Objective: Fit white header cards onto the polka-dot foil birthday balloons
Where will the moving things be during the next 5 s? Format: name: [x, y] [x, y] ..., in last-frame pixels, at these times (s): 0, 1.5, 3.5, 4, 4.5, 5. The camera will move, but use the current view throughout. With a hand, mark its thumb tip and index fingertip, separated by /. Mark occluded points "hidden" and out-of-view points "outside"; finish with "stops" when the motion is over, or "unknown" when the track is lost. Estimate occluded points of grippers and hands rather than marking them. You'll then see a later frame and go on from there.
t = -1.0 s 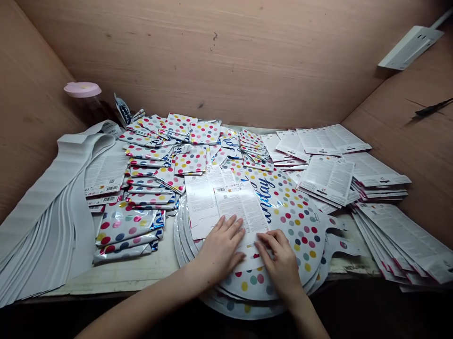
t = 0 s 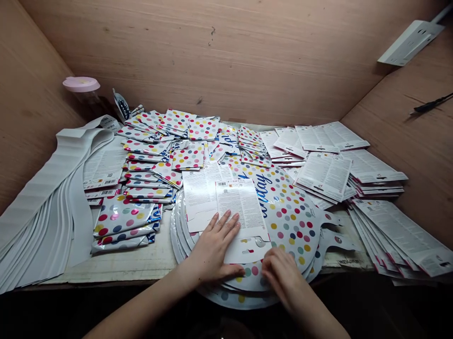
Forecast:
white printed card sleeve: [242, 218] [242, 222] [399, 230] stops
white printed card sleeve: [200, 194] [200, 194] [212, 193] [207, 206] [214, 244] [126, 252]
left hand: [247, 277]/[243, 226] [246, 277]/[243, 226] [198, 207]/[189, 204] [212, 247]/[196, 240] unknown
right hand: [264, 260]/[260, 263] [257, 261]/[256, 267] [305, 241]/[294, 235] [259, 244]/[240, 237] [249, 248]/[237, 239] [202, 185]/[195, 171]

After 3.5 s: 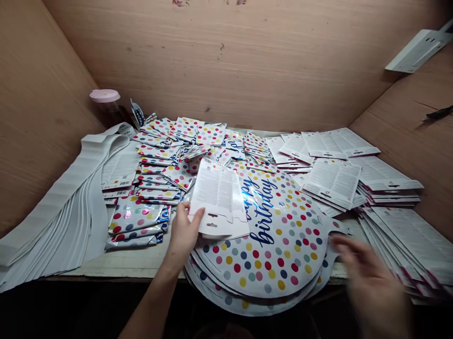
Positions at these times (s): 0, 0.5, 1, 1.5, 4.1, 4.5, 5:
white printed card sleeve: [218, 196] [213, 208] [219, 246] [137, 247] [194, 241] [194, 241] [233, 221]
folded polka-dot foil balloon: [200, 161] [200, 161] [200, 161] [201, 164] [247, 338] [222, 326] hidden
left hand: [204, 209]/[196, 206] [217, 248]/[202, 241] unknown
right hand: [310, 247]/[300, 241] [264, 247]/[245, 240] [253, 251]/[241, 242] [209, 188]/[202, 174] [275, 313]/[258, 291] [252, 310]/[238, 315] unknown

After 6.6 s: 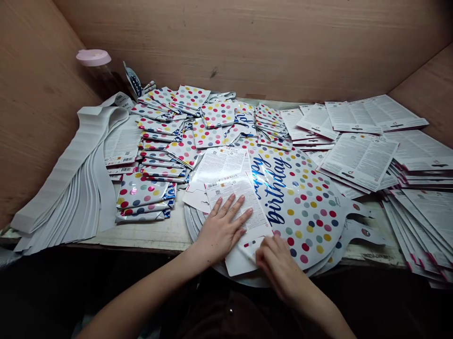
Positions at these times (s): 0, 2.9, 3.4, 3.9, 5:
white printed card sleeve: [239, 221] outside stops
white printed card sleeve: [214, 171] [177, 174] [184, 162] [156, 153] [191, 167]
folded polka-dot foil balloon: [214, 136] [214, 136] [214, 136] [212, 135] [228, 206]
right hand: [263, 260]/[262, 266] [236, 187]/[209, 174] unknown

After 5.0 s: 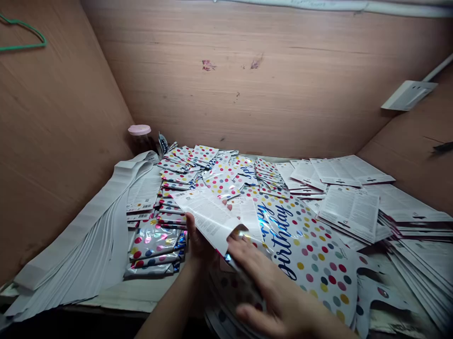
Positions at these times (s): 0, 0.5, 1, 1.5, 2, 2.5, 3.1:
white printed card sleeve: [211, 218] [260, 258] [273, 277] [275, 282] stops
left hand: [187, 211]/[219, 198] [252, 247]/[260, 239] [269, 292]/[275, 267] [278, 316]/[290, 303] outside/[291, 302] outside/[290, 303] outside/[287, 301]
right hand: [238, 291]/[231, 251] [251, 314]/[244, 299] outside/[262, 330] [302, 315]/[295, 315] [301, 313]/[297, 318] outside [303, 329]/[303, 328]

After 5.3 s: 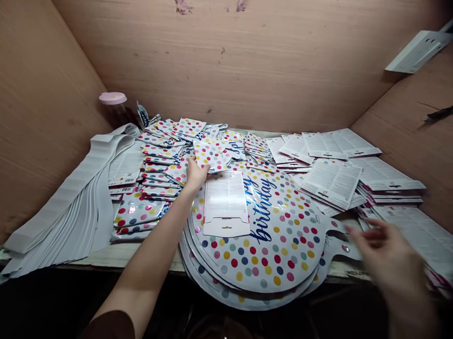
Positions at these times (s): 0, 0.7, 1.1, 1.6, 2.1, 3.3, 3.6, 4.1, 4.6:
white printed card sleeve: [226, 201] [226, 197] [224, 191] [224, 192] [225, 190] [213, 177] [208, 194] [212, 204] [233, 242]
folded polka-dot foil balloon: [211, 154] [250, 250] [246, 236] [251, 229] [242, 225] [232, 237] [223, 254] hidden hidden
left hand: [212, 167]/[200, 157] [218, 220]/[222, 204] [213, 213]/[215, 216] [221, 221]/[220, 219] [214, 216]/[208, 216] [205, 241]/[227, 179] [212, 222]/[230, 201] [207, 227]/[236, 210] [221, 211]/[220, 204]

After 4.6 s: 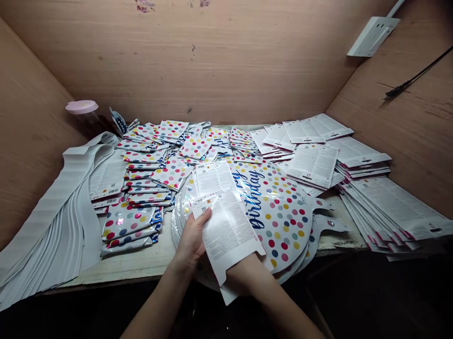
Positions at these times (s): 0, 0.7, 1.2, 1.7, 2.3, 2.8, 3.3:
white printed card sleeve: [228, 235] [226, 233] [218, 219] [225, 222] [226, 224] [307, 207] [393, 199]
white printed card sleeve: [214, 179] [214, 179] [214, 179] [214, 179] [214, 179] [214, 179] [219, 189]
left hand: [212, 207]/[210, 201] [232, 243]/[240, 224] unknown

